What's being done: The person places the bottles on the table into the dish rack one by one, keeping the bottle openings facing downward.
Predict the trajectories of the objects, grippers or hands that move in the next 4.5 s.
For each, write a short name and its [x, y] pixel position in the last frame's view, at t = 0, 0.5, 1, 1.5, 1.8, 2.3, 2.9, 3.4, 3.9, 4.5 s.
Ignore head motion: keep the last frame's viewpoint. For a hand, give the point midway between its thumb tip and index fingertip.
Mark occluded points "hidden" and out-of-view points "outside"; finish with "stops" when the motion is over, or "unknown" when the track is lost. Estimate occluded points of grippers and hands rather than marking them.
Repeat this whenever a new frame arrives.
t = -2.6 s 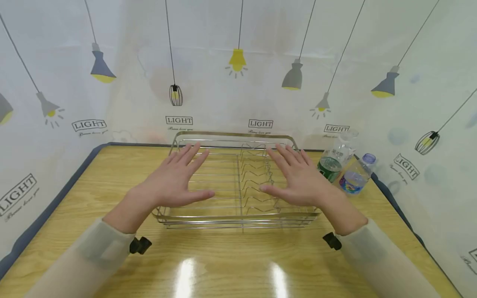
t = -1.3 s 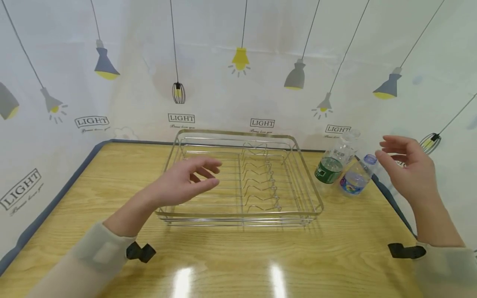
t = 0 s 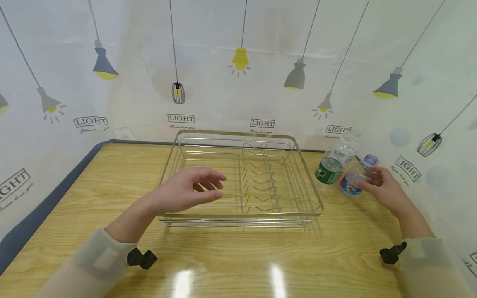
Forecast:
small clear bottle with blue-purple label: [358, 175] [364, 175] [385, 158] [361, 152] [330, 152] [278, 160] [249, 169] [239, 170] [235, 169] [236, 167]
left hand: [226, 187] [226, 187] [227, 187] [228, 186] [230, 185] [238, 179] [245, 166] [241, 163] [232, 164] [225, 163]
right hand: [357, 172] [363, 169] [383, 155] [362, 149] [332, 152] [282, 158] [251, 166] [246, 170] [249, 172] [251, 173]

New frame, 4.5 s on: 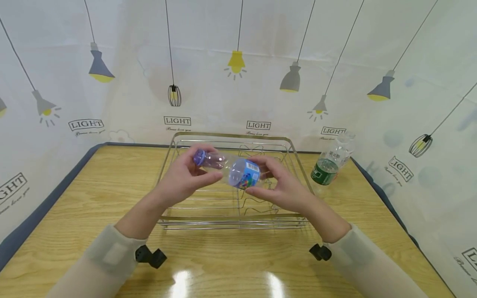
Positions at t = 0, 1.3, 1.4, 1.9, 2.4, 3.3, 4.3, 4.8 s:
small clear bottle with blue-purple label: [233, 169] [235, 175] [235, 175] [230, 169] [226, 164] [232, 165] [237, 166] [241, 159]
left hand: [222, 164] [230, 177] [230, 175] [226, 172] [224, 169] [230, 166] [217, 167] [182, 173]
right hand: [248, 175] [248, 172] [248, 171] [253, 164] [250, 163] [240, 157] [242, 156] [246, 151]

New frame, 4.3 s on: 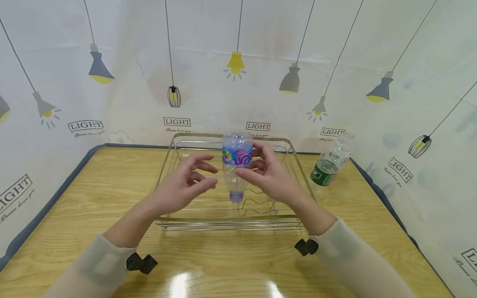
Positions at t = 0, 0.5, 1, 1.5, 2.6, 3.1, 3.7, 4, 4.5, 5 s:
small clear bottle with blue-purple label: [237, 166] [241, 160] [239, 150] [235, 134] [209, 110] [203, 112] [194, 115] [196, 121] [193, 136] [188, 143]
left hand: [217, 168] [181, 174] [167, 192] [164, 194] [163, 198] stops
right hand: [241, 157] [245, 152] [244, 142] [241, 127] [215, 104] [209, 106] [200, 109] [201, 115] [200, 129] [195, 136]

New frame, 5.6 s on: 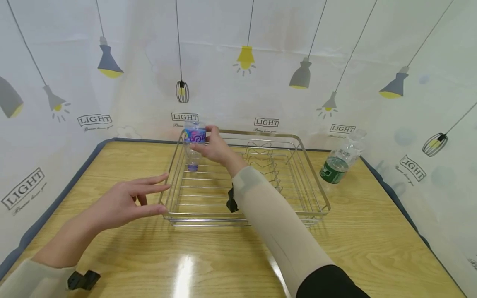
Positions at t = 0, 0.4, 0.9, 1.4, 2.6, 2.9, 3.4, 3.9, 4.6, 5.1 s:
right hand: [201, 137] [201, 139] [201, 140] [202, 138] [270, 109] [297, 122] [326, 133] [351, 139] [353, 148] [345, 150]

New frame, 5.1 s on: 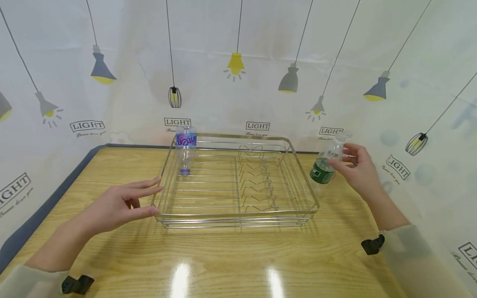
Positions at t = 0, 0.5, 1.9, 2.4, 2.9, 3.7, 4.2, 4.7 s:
clear bottle with green label: [324, 168] [324, 168] [336, 159] [335, 151] [310, 145] [260, 151] [246, 159] [243, 160]
left hand: [165, 197] [165, 197] [164, 189] [175, 183] [200, 173] [234, 152] [238, 137] [236, 137]
right hand: [333, 151] [328, 152] [342, 140] [341, 131] [315, 126] [263, 131] [246, 142] [242, 145]

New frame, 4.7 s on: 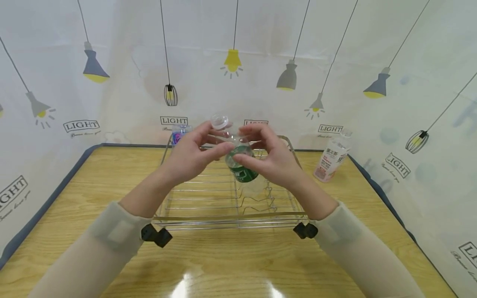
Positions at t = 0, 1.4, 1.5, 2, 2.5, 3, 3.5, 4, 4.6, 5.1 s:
clear bottle with green label: [240, 161] [227, 154] [228, 155] [232, 154] [232, 158] [229, 160] [223, 151] [227, 150] [229, 151] [232, 150]
left hand: [233, 136] [201, 143] [201, 145] [202, 152] [211, 160] [221, 163] [217, 156] [224, 157] [228, 160] [216, 161]
right hand: [239, 145] [258, 161] [258, 160] [265, 154] [264, 154] [259, 151] [261, 143] [241, 146] stops

